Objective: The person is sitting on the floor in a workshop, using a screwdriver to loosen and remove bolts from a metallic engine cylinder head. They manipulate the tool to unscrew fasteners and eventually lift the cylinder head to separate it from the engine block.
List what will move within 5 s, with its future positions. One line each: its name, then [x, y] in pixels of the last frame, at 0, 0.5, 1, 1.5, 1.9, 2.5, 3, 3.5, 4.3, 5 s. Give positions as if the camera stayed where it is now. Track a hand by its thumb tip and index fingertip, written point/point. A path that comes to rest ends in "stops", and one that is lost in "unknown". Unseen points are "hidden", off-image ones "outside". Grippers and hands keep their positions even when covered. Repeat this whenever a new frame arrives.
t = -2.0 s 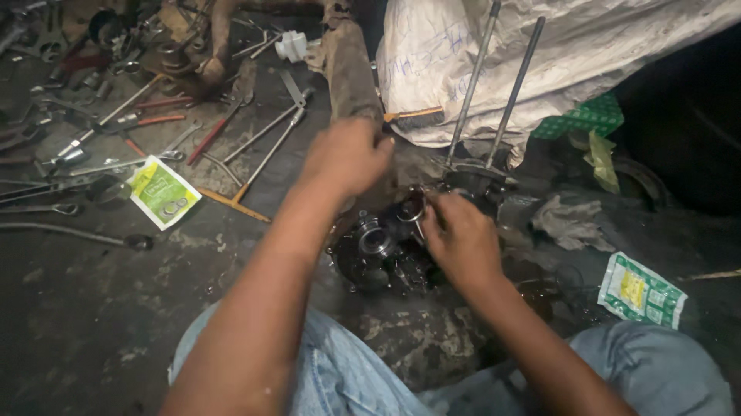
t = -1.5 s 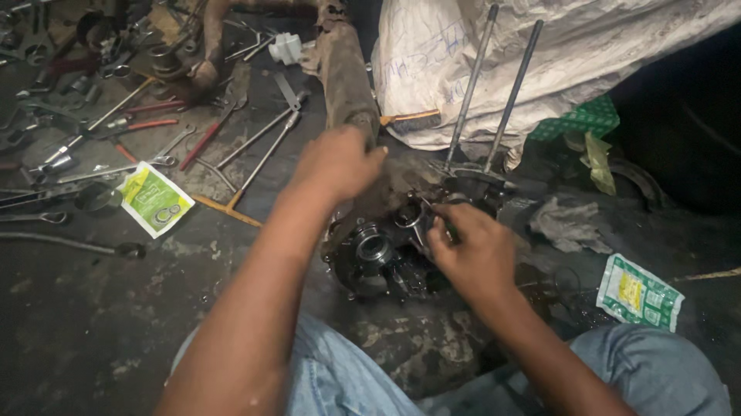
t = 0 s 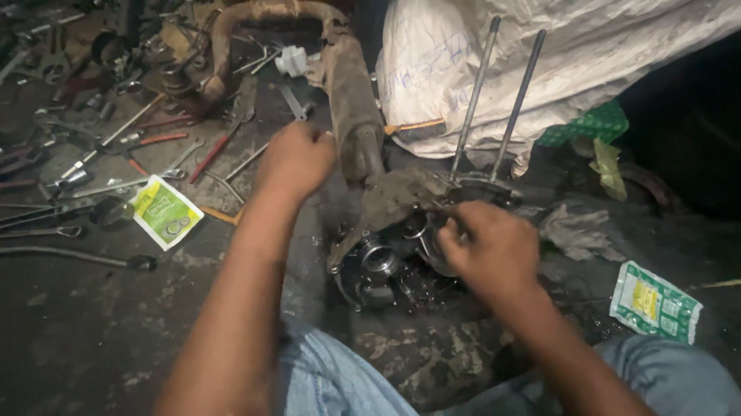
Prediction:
left hand: [328, 136]/[321, 139] [343, 145]/[328, 146] [356, 153]/[341, 157] [379, 182]/[362, 169] [374, 188]/[361, 177] [352, 189]/[336, 180] [356, 174]/[357, 166] [356, 169]/[358, 162] [353, 164]/[354, 151] [360, 176]/[350, 117]
right hand: [447, 224]/[453, 214] [446, 228]/[453, 218] [456, 228]/[463, 216] [459, 230]/[463, 217] [467, 228]/[469, 218] [455, 215]/[461, 212] [466, 212]/[456, 228] [455, 219]/[460, 217] [448, 226]/[455, 214] [451, 219]/[458, 209]

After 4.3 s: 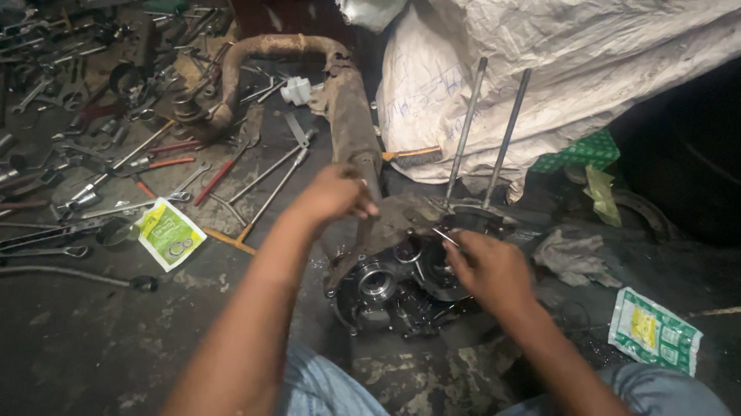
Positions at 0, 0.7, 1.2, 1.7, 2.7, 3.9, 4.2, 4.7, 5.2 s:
small green-handled screwdriver: [456, 245] [458, 239] [451, 240] [446, 241] [471, 238] [469, 239] [458, 238] [464, 238] [452, 241]
left hand: [359, 188]/[360, 175] [365, 200]/[356, 144] [403, 200]/[408, 169] [377, 156]/[376, 149] [368, 159]/[369, 148] [371, 164]/[369, 151] [374, 160]/[370, 150] [365, 164]/[366, 152] [402, 163]/[398, 147]
right hand: [449, 249]/[455, 237] [452, 242]/[458, 232] [458, 231]/[458, 242] [449, 236]/[449, 252] [461, 236]/[474, 233] [461, 238]/[478, 242] [453, 237]/[471, 245] [455, 236]/[469, 238] [443, 241]/[459, 246]

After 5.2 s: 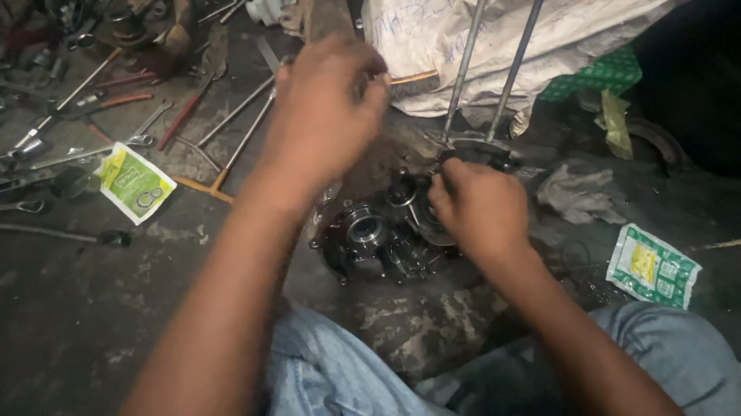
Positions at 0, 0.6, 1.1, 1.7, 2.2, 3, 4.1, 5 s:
small green-handled screwdriver: [445, 180] [445, 172] [451, 169] [451, 169] [457, 183] [440, 174] [439, 181] [420, 183]
left hand: [384, 83]/[378, 62] [356, 85]/[351, 71] [362, 90]/[359, 76] [358, 88]/[353, 74] [355, 81]/[350, 65] [354, 84]/[351, 77] [358, 85]/[351, 73] [359, 83]/[356, 71]
right hand: [434, 180]/[452, 185] [440, 179]/[460, 179] [440, 154]/[457, 160] [445, 152]/[464, 163] [446, 190]/[460, 185] [432, 175]/[445, 178] [433, 177]/[449, 187] [416, 179]/[402, 183]

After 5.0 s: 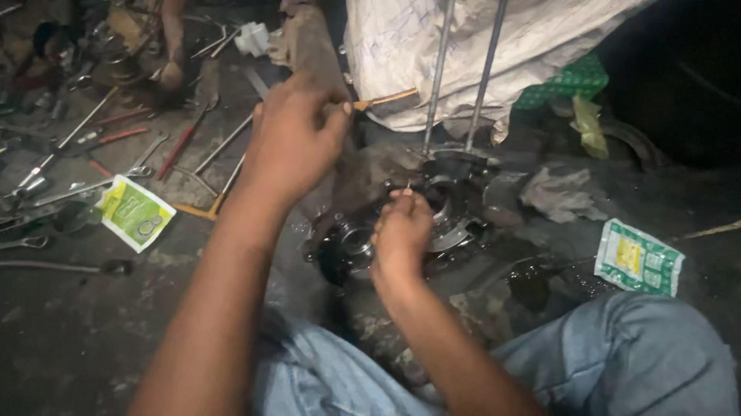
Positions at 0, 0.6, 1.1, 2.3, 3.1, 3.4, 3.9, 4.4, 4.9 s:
small green-handled screwdriver: [409, 196] [408, 205] [412, 189] hidden [438, 179] [441, 176] [438, 185] [442, 177] [441, 194]
left hand: [344, 110]/[341, 99] [346, 110]/[341, 92] [349, 103]/[333, 34] [355, 115]/[351, 98] [355, 120]/[353, 99] [358, 120]/[355, 103] [357, 118]/[355, 101] [334, 100]/[339, 95] [379, 136]/[376, 125]
right hand: [405, 193]/[393, 197] [405, 190]/[400, 192] [411, 186]/[394, 196] [447, 187]/[433, 171] [441, 186]/[442, 162] [438, 178]/[448, 172] [432, 201]/[446, 193] [440, 181]/[449, 186] [430, 200]/[444, 182]

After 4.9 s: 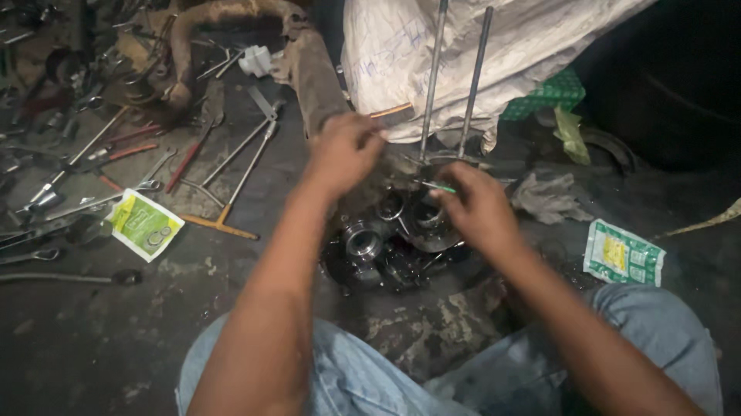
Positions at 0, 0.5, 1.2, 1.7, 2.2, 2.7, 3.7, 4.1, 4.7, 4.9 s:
small green-handled screwdriver: [441, 188] [445, 171] [442, 180] [442, 183] [438, 188] [444, 185] [421, 191] [433, 198] [428, 191] [428, 189]
left hand: [383, 138]/[380, 130] [404, 173]/[411, 163] [410, 176]/[411, 166] [410, 174]/[411, 164] [404, 179]/[410, 167] [405, 173]/[409, 163] stops
right hand: [432, 193]/[444, 178] [450, 175]/[442, 163] [456, 189]/[447, 173] [454, 190]/[446, 177] [447, 194]/[443, 183] [446, 187]/[452, 182] [422, 193]/[428, 186] [427, 197]/[432, 184] [426, 193]/[432, 188] [430, 192]/[430, 177]

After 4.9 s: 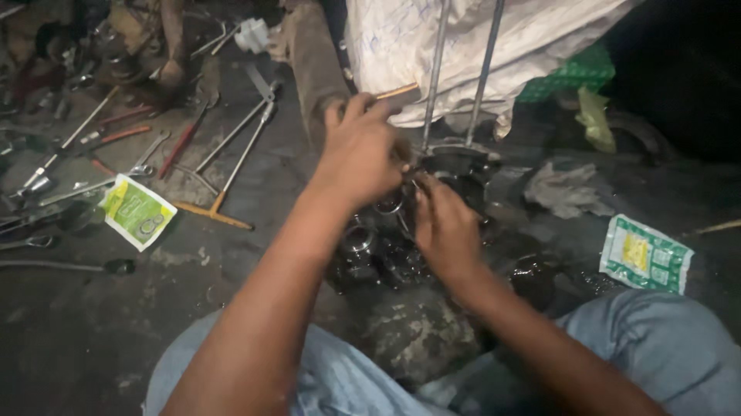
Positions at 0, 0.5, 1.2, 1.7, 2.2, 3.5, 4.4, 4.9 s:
small green-handled screwdriver: [420, 191] [425, 186] [424, 198] [415, 204] [422, 201] [403, 197] [421, 187] [442, 183]
right hand: [423, 194]/[423, 177] [428, 191]/[435, 185] [427, 205]/[435, 201] [410, 206]/[413, 197] [422, 201]/[424, 192] [400, 201]/[393, 199] [421, 187]/[406, 193] [460, 192]/[451, 176]

